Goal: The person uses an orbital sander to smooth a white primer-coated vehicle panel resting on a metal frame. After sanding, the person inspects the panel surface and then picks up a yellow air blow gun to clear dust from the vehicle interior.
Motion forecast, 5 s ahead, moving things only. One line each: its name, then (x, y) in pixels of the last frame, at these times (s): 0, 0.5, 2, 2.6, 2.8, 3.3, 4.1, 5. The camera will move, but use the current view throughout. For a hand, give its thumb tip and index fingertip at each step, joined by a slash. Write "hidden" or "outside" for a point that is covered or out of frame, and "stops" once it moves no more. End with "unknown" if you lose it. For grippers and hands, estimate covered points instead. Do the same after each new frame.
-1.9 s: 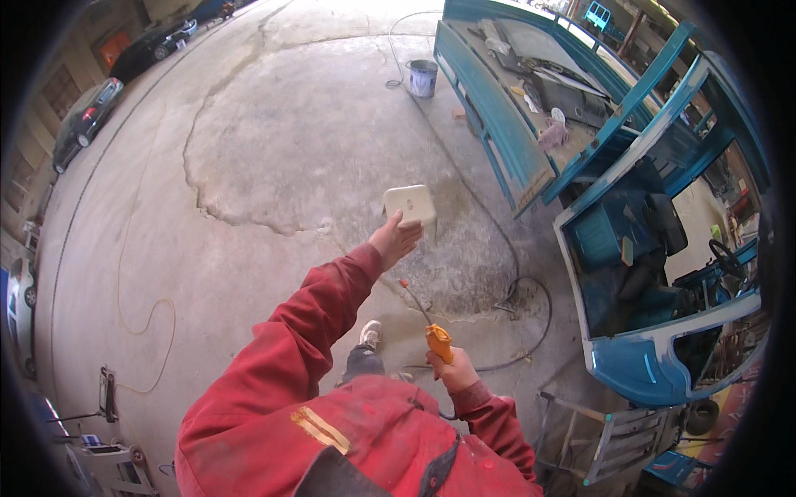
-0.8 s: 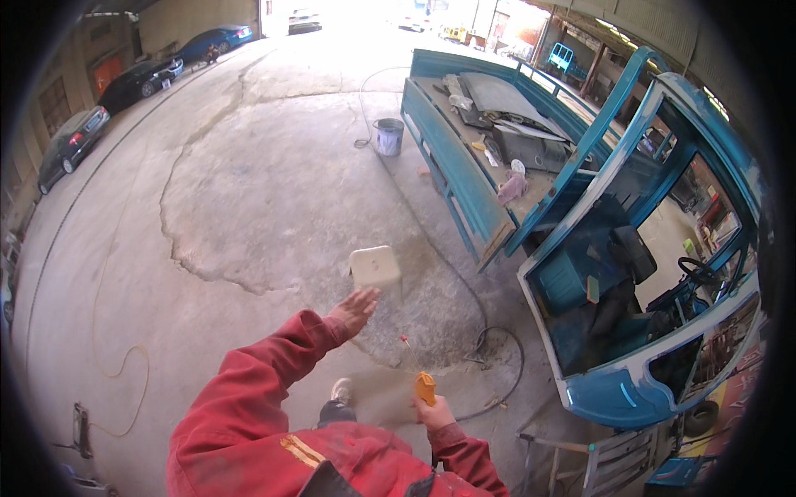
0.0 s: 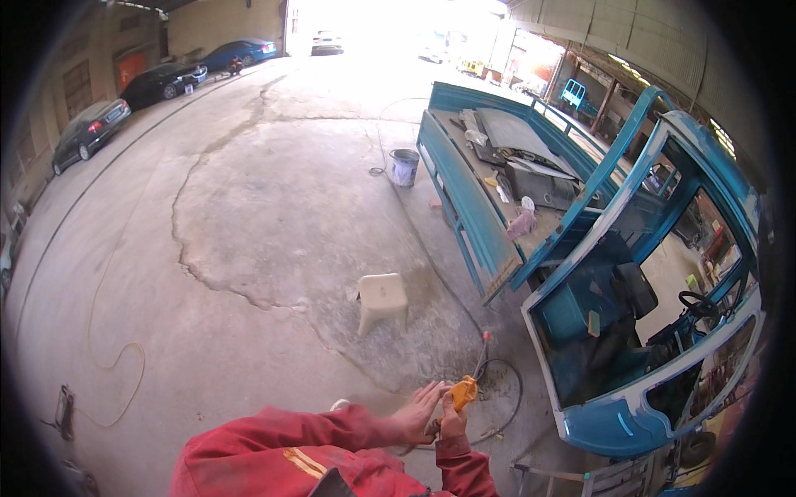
yellow air blow gun with black hose: (463, 393) (393, 392) (386, 410) (391, 423) (390, 433) (409, 438) (404, 470) (403, 474)
left hand: (436, 426)/(439, 384) (397, 402)/(401, 394) (381, 427)/(367, 425) (386, 433)/(371, 429) (383, 443)/(370, 439) (401, 444)/(385, 438) (396, 471)/(385, 463) (393, 476)/(388, 470)
right hand: (447, 393)/(442, 387) (408, 413)/(417, 387) (469, 408)/(478, 388) (474, 413)/(470, 390) (481, 410)/(484, 385) (466, 415)/(468, 401) (496, 394)/(504, 394) (542, 400)/(524, 402)

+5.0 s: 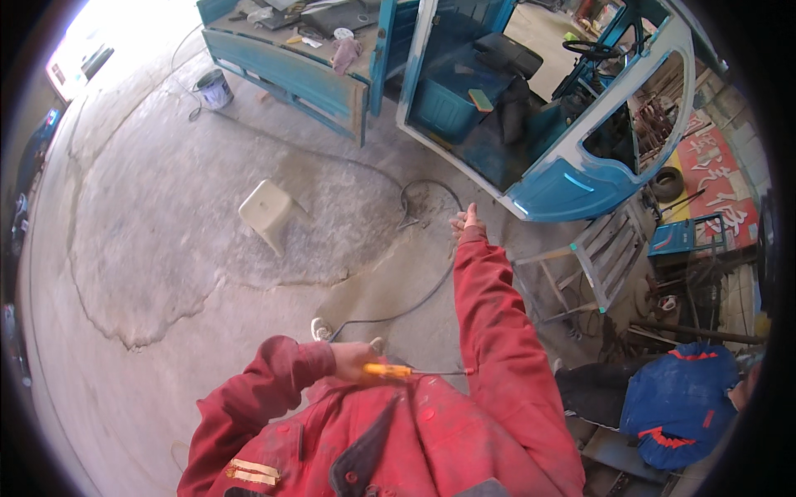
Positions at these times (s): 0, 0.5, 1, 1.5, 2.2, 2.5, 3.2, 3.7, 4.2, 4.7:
yellow air blow gun with black hose: (387, 370) (385, 342) (325, 311) (333, 289) (359, 341) (356, 335) (368, 325) (372, 310) (314, 222) (302, 104)
left hand: (379, 381)/(373, 376) (380, 360)/(366, 358) (330, 325)/(321, 333) (345, 297)/(341, 311) (361, 359)/(351, 362) (363, 357)/(352, 359) (371, 345)/(358, 346) (375, 327)/(363, 331) (321, 227)/(318, 215) (263, 186)/(250, 182)
right hand: (473, 201)/(457, 212) (458, 213)/(448, 225) (406, 276)/(407, 282) (338, 329)/(344, 297) (414, 246)/(400, 257) (429, 239)/(410, 249) (433, 239)/(419, 251) (415, 237)/(411, 239) (326, 226)/(316, 226) (297, 110)/(296, 125)

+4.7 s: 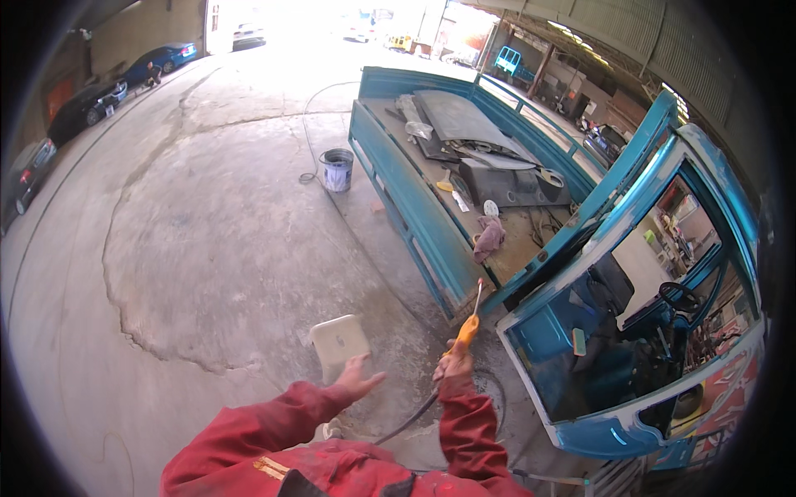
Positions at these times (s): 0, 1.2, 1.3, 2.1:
yellow air blow gun with black hose: (466, 332) (498, 243) (494, 244) (514, 280)
left hand: (382, 378)/(365, 356) (285, 423)/(278, 425) stops
right hand: (462, 341)/(448, 346) (492, 244)/(483, 263) (490, 246)/(482, 266) (510, 279)/(494, 299)

